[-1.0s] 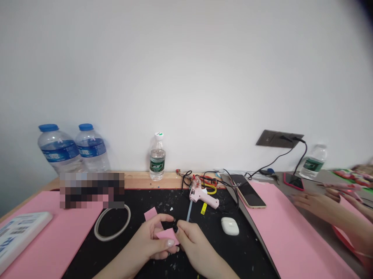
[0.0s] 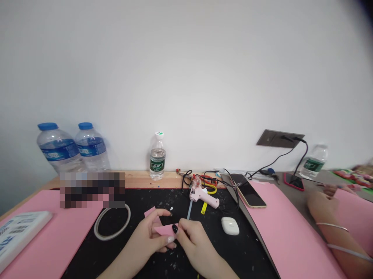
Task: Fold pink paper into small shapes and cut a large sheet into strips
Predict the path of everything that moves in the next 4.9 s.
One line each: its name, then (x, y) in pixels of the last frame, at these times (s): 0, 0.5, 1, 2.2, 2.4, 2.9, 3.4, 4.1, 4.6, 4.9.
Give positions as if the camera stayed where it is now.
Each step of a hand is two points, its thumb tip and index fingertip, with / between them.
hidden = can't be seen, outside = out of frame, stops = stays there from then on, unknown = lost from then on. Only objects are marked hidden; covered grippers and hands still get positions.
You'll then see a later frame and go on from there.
small folded pink paper: (167, 231) (172, 218) (173, 236) (169, 228) (169, 229) (170, 234) (168, 230) (171, 238) (172, 243) (172, 246)
left hand: (175, 237)/(170, 216) (172, 225)/(174, 218) (176, 231)/(174, 240) (170, 221)/(173, 224) (171, 221)/(174, 225) (175, 223)/(176, 230) (169, 217)/(172, 226) (175, 225)/(175, 232) (174, 234)/(174, 241) (173, 236)/(172, 245)
right hand: (176, 227)/(183, 243) (177, 224)/(177, 240) (179, 226)/(173, 224) (178, 229)/(171, 234) (178, 231)/(171, 226) (177, 232)/(171, 236) (179, 232)/(169, 237) (178, 228)/(183, 242) (180, 230)/(181, 245) (179, 232)/(181, 245)

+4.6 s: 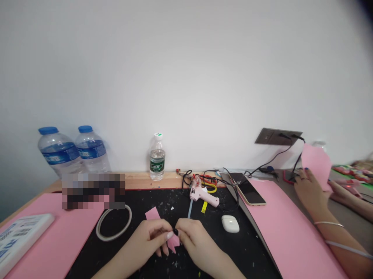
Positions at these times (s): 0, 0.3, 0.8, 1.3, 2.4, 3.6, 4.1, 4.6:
small folded pink paper: (173, 242) (173, 244) (173, 241) (174, 232) (171, 226) (173, 229) (170, 231) (168, 225)
left hand: (175, 233)/(175, 239) (174, 235)/(173, 243) (175, 230)/(172, 240) (175, 226)/(173, 238) (175, 229)/(175, 221) (178, 228)/(179, 228) (173, 225)/(176, 227) (174, 224)/(176, 225)
right hand: (181, 229)/(182, 243) (179, 231)/(182, 243) (177, 228)/(183, 241) (177, 224)/(182, 240) (178, 227)/(173, 223) (182, 227)/(175, 225) (181, 233)/(171, 229) (182, 237)/(168, 223)

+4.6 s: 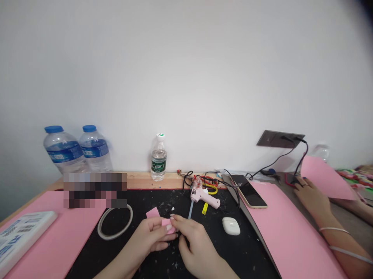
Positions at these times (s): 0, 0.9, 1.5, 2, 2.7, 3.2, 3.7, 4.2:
small folded pink paper: (168, 226) (170, 243) (174, 227) (174, 229) (172, 232) (175, 226) (174, 231) (174, 232)
left hand: (175, 224)/(177, 225) (179, 246)/(175, 251) (173, 226)/(178, 217) (172, 229)/(179, 218) (170, 227)/(178, 220) (166, 213)/(172, 216) (173, 222)/(168, 246) (174, 225)/(168, 248)
right hand: (183, 238)/(169, 223) (176, 236)/(183, 248) (180, 226)/(184, 240) (181, 232)/(183, 242) (176, 232)/(174, 241) (178, 224)/(176, 233) (175, 225)/(175, 236) (176, 223)/(176, 231)

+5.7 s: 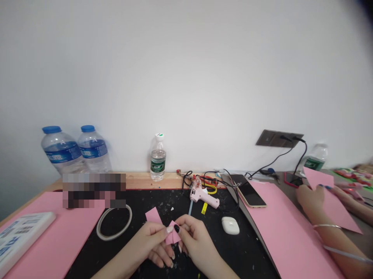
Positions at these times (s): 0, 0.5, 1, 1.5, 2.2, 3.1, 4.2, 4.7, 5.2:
small folded pink paper: (173, 233) (172, 235) (172, 233) (171, 231) (174, 222) (173, 227) (176, 224) (172, 229) (169, 226)
left hand: (174, 223)/(173, 244) (176, 225)/(174, 246) (177, 225)/(175, 246) (177, 226)/(174, 242) (168, 212)/(172, 221) (174, 225)/(172, 229) (176, 227)/(171, 226) (176, 224)/(179, 222) (172, 219)/(174, 219)
right hand: (176, 225)/(173, 231) (176, 227)/(173, 232) (176, 226)/(173, 232) (178, 226)/(172, 224) (181, 221)/(179, 225) (183, 221)/(179, 215) (185, 224)/(177, 216) (183, 230)/(173, 225) (185, 238)/(169, 218)

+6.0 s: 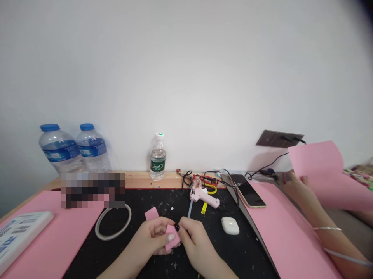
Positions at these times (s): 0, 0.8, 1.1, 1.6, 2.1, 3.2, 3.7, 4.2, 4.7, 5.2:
small folded pink paper: (172, 237) (175, 232) (172, 226) (172, 230) (172, 230) (173, 226) (173, 232) (173, 233) (172, 233) (171, 222)
left hand: (178, 233)/(175, 227) (175, 233)/(177, 226) (170, 227)/(174, 213) (168, 230)/(175, 217) (168, 230)/(175, 217) (170, 218)/(174, 226) (175, 224)/(171, 246) (174, 225)/(170, 246) (176, 230)/(172, 247) (172, 221)/(175, 228)
right hand: (180, 226)/(186, 240) (180, 224)/(188, 240) (179, 227)/(178, 237) (177, 230)/(178, 241) (176, 231)/(177, 241) (179, 223)/(176, 230) (176, 224)/(175, 232) (176, 225)/(175, 233) (175, 224)/(179, 236) (177, 233)/(177, 213)

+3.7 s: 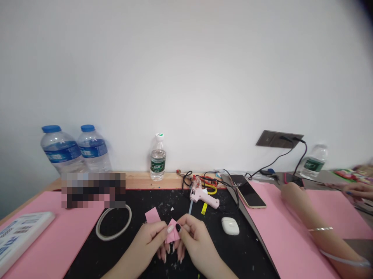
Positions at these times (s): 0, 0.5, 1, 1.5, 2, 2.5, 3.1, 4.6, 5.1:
small folded pink paper: (173, 232) (173, 233) (172, 233) (171, 222) (173, 226) (171, 228) (172, 229) (170, 234) (173, 235)
left hand: (175, 224)/(171, 246) (174, 226)/(170, 246) (176, 230)/(172, 247) (172, 221)/(175, 228) (175, 223)/(179, 227) (174, 223)/(179, 226) (176, 225)/(178, 230) (176, 228)/(175, 236) (176, 230)/(174, 244)
right hand: (176, 224)/(175, 232) (176, 225)/(175, 233) (175, 224)/(179, 236) (177, 233)/(177, 213) (176, 232)/(172, 222) (177, 229)/(171, 229) (182, 224)/(182, 229) (179, 226)/(184, 238) (182, 221)/(186, 235)

